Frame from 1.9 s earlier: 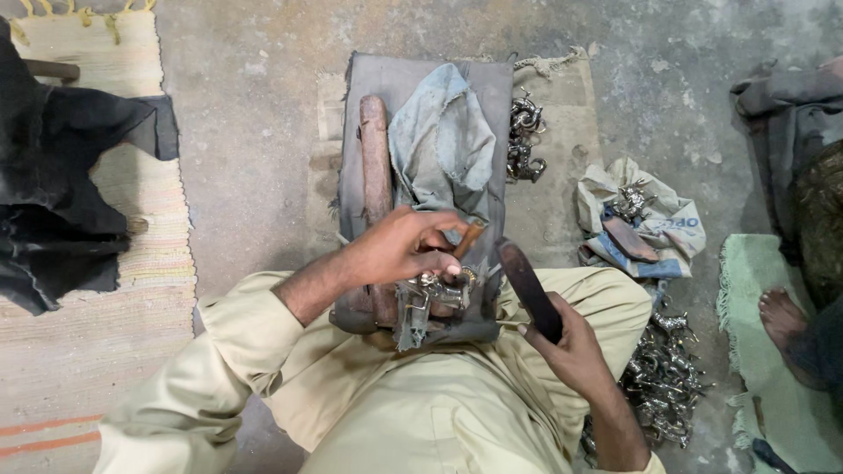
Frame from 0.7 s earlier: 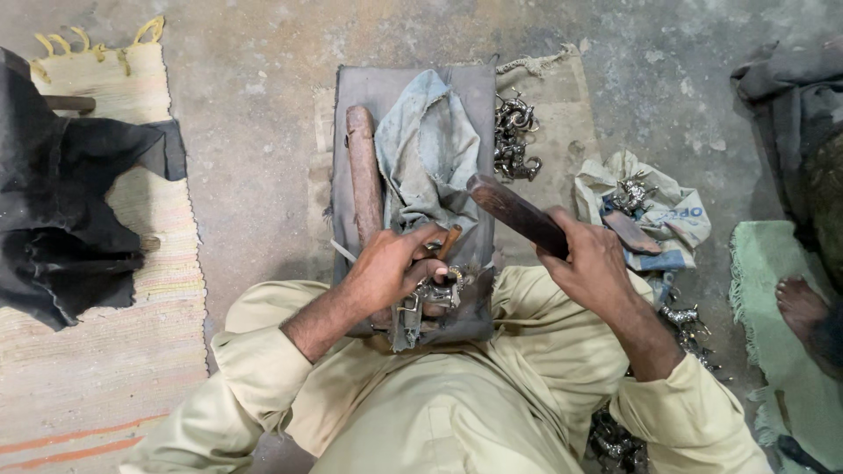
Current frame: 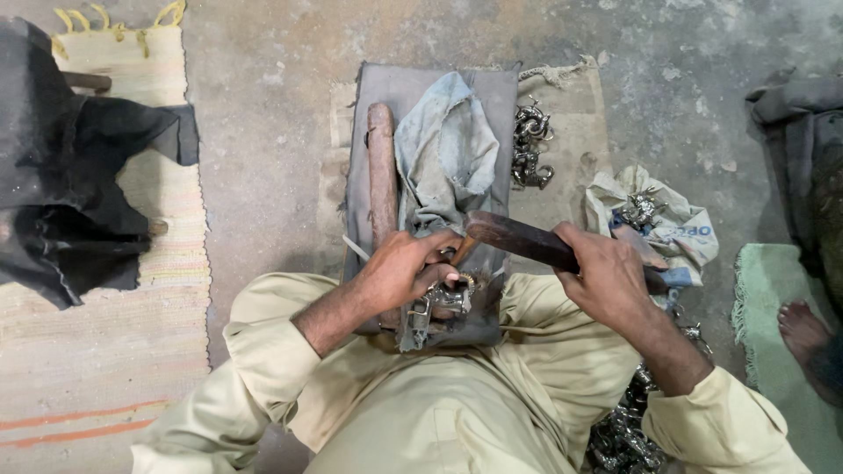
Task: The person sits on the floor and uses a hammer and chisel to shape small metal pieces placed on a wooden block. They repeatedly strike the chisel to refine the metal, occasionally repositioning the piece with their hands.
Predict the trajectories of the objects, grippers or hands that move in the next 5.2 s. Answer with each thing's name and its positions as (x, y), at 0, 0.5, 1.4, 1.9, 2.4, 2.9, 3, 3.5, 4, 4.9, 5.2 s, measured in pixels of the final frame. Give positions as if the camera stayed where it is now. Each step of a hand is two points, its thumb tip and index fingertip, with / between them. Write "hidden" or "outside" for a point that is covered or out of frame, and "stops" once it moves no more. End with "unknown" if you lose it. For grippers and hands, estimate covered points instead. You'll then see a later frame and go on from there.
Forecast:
dark wooden mallet stick: (560, 252) (562, 239) (555, 269) (553, 323) (562, 329) (552, 325) (602, 328) (595, 334) (553, 331) (592, 330) (548, 323)
small brown chisel: (462, 252) (463, 256) (461, 244) (488, 287) (488, 288) (486, 291) (485, 289) (486, 294) (482, 295) (483, 293) (461, 242)
left hand: (455, 273)/(457, 237) (457, 275)/(463, 242) (456, 272)/(463, 236) (467, 302)/(490, 280) (465, 304)/(490, 282) (464, 303)/(489, 282) (464, 304)/(490, 282) (461, 304)/(489, 286) (461, 303)/(490, 286) (461, 303)/(487, 283) (455, 268)/(461, 238)
right hand: (556, 261)/(561, 239) (566, 267)/(571, 248) (542, 307)/(545, 281) (529, 348)/(545, 331) (544, 342)/(563, 324) (550, 348)/(570, 324) (557, 342)/(579, 325) (563, 344)/(586, 329) (554, 355)/(573, 327) (558, 340)/(576, 314) (545, 351)/(552, 327)

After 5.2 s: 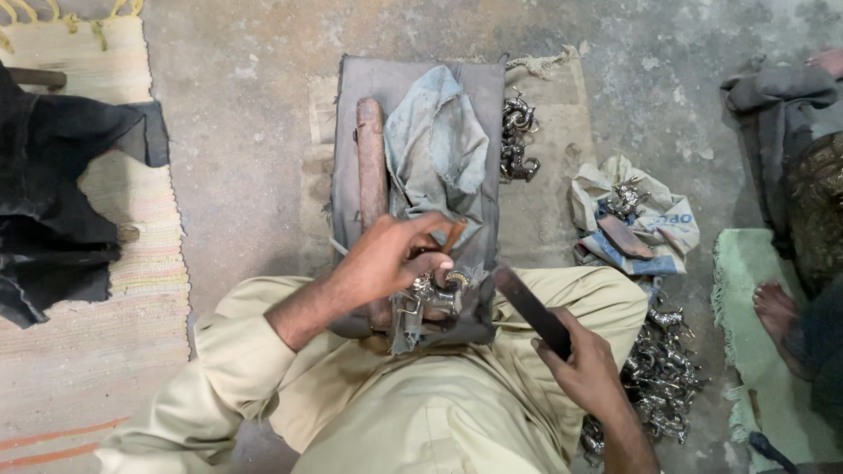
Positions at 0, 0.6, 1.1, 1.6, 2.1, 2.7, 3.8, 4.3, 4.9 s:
dark wooden mallet stick: (537, 316) (534, 233) (538, 236) (541, 240) (545, 220) (537, 215) (519, 240) (538, 245) (530, 240)
small brown chisel: (450, 240) (444, 250) (439, 251) (446, 253) (448, 256) (442, 250) (440, 259) (448, 260) (449, 259)
left hand: (446, 267)/(450, 235) (440, 273)/(439, 244) (440, 274)/(435, 243) (440, 275)/(440, 245) (441, 276)/(448, 246) (439, 271)/(437, 241) (440, 278)/(440, 242) (442, 284)/(445, 249) (443, 285)/(449, 251)
right hand: (536, 344)/(542, 320) (510, 267)/(524, 253) (536, 247)/(535, 227) (536, 250)/(542, 227) (541, 256)/(552, 238) (528, 247)/(535, 222) (514, 271)/(521, 254) (539, 259)/(541, 241) (533, 254)/(541, 240)

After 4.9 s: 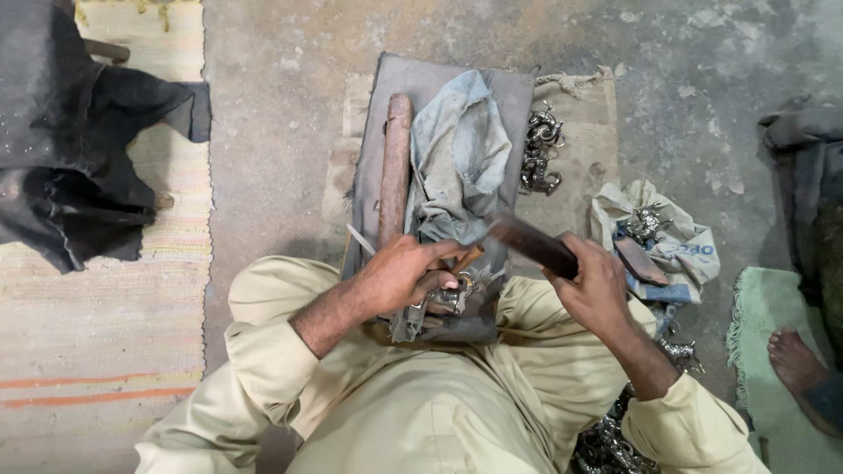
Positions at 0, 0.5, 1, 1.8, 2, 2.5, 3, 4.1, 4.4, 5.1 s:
dark wooden mallet stick: (547, 253) (570, 232) (575, 236) (518, 262) (515, 259) (531, 218) (527, 199) (548, 204) (527, 197) (516, 227)
small brown chisel: (465, 259) (467, 261) (465, 260) (413, 249) (413, 264) (409, 262) (406, 259) (420, 263) (384, 256) (362, 232)
left hand: (455, 284)/(465, 252) (456, 283)/(466, 251) (458, 281)/(466, 251) (431, 265)/(412, 248) (431, 268)/(410, 251) (426, 266)/(406, 259) (425, 264)/(403, 258) (435, 274)/(418, 260) (410, 258)/(389, 240) (386, 249)/(369, 233)
right hand: (548, 267)/(558, 254) (548, 271)/(560, 257) (563, 265)/(573, 251) (511, 299)/(512, 278) (511, 291)/(523, 268) (524, 230)/(503, 201) (531, 211)/(514, 189) (548, 211)/(523, 189) (534, 229)/(545, 203) (516, 258)/(534, 245)

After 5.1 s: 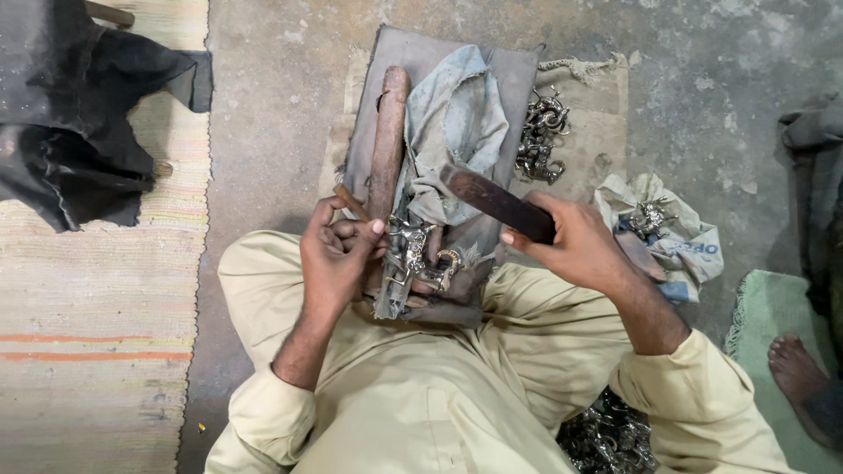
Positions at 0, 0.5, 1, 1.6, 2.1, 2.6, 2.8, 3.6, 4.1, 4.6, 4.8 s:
dark wooden mallet stick: (511, 211) (511, 253) (554, 267) (556, 268) (555, 276) (555, 281) (533, 265) (568, 268) (571, 269) (571, 277) (539, 255)
small brown chisel: (354, 207) (436, 241) (436, 245) (443, 246) (453, 251) (431, 243) (435, 235) (453, 255) (459, 255) (446, 240) (442, 235)
left hand: (377, 225)/(361, 208) (429, 261)/(432, 233) (415, 268)/(436, 235) (416, 268)/(440, 238) (421, 268)/(446, 241) (422, 255)/(429, 237) (430, 256)/(436, 225) (423, 272)/(453, 242) (434, 283)/(459, 245) (439, 262)/(449, 229) (444, 256)/(436, 226)
right hand: (509, 242)/(529, 230) (508, 278)/(523, 259) (549, 275)/(549, 248) (555, 279)/(563, 253) (555, 288)/(565, 259) (550, 293)/(554, 267) (523, 287)/(542, 275) (564, 274)/(563, 246) (570, 280)/(572, 253) (563, 289)/(566, 257) (540, 282)/(557, 264)

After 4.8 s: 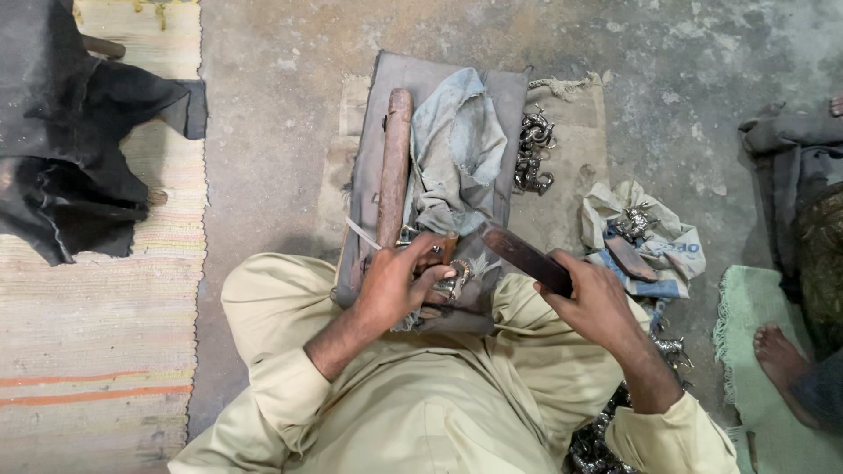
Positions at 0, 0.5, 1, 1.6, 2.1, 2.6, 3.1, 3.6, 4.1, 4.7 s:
dark wooden mallet stick: (537, 265) (552, 240) (505, 203) (504, 213) (533, 208) (541, 207) (544, 207) (554, 213) (518, 196) (533, 185)
small brown chisel: (447, 249) (434, 255) (426, 267) (428, 262) (429, 260) (433, 264) (439, 258) (426, 258) stops
left hand: (450, 269)/(440, 241) (444, 273)/(434, 247) (446, 276)/(428, 261) (440, 276)/(427, 255) (442, 275)/(427, 257) (441, 275)/(430, 251) (438, 277)/(433, 256) (437, 271)/(427, 249) (443, 273)/(425, 257) (447, 272)/(429, 262)
right hand: (541, 290)/(555, 272) (551, 254)/(545, 225) (522, 220)/(517, 191) (519, 228)/(515, 202) (535, 220)/(517, 195) (544, 220)/(526, 198) (550, 220)/(536, 193) (558, 229)/(534, 201) (525, 213)/(510, 188) (541, 201)/(516, 184)

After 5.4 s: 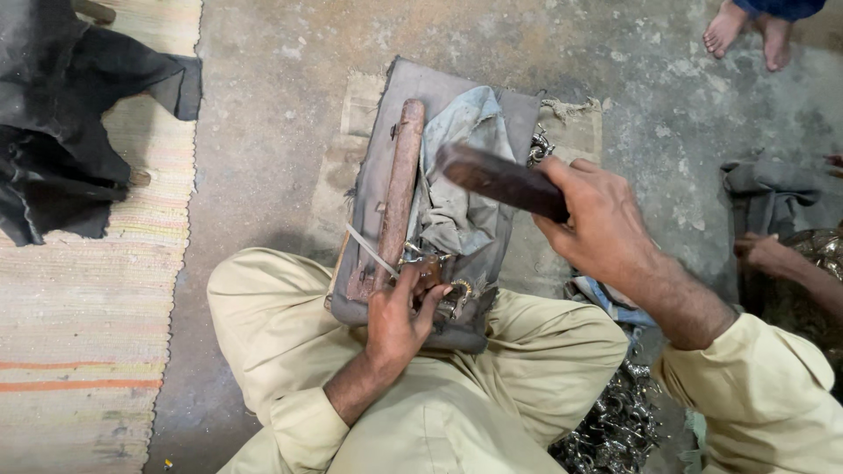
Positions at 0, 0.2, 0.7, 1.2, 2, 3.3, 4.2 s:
dark wooden mallet stick: (524, 188) (566, 224) (531, 313) (553, 277) (546, 286) (542, 282) (601, 273)
small brown chisel: (428, 273) (418, 277) (401, 240) (458, 257) (454, 265) (452, 266) (442, 263)
left hand: (444, 286)/(430, 266) (435, 285)/(424, 266) (407, 268)/(410, 239) (444, 279)/(461, 246) (440, 283)/(455, 252) (441, 287)/(452, 257) (429, 293)/(439, 272)
right hand: (544, 223)/(530, 201) (556, 233)/(532, 212) (511, 321)/(512, 307) (521, 309)/(535, 294) (544, 299)/(554, 269) (545, 301)/(558, 282) (562, 288)/(582, 271)

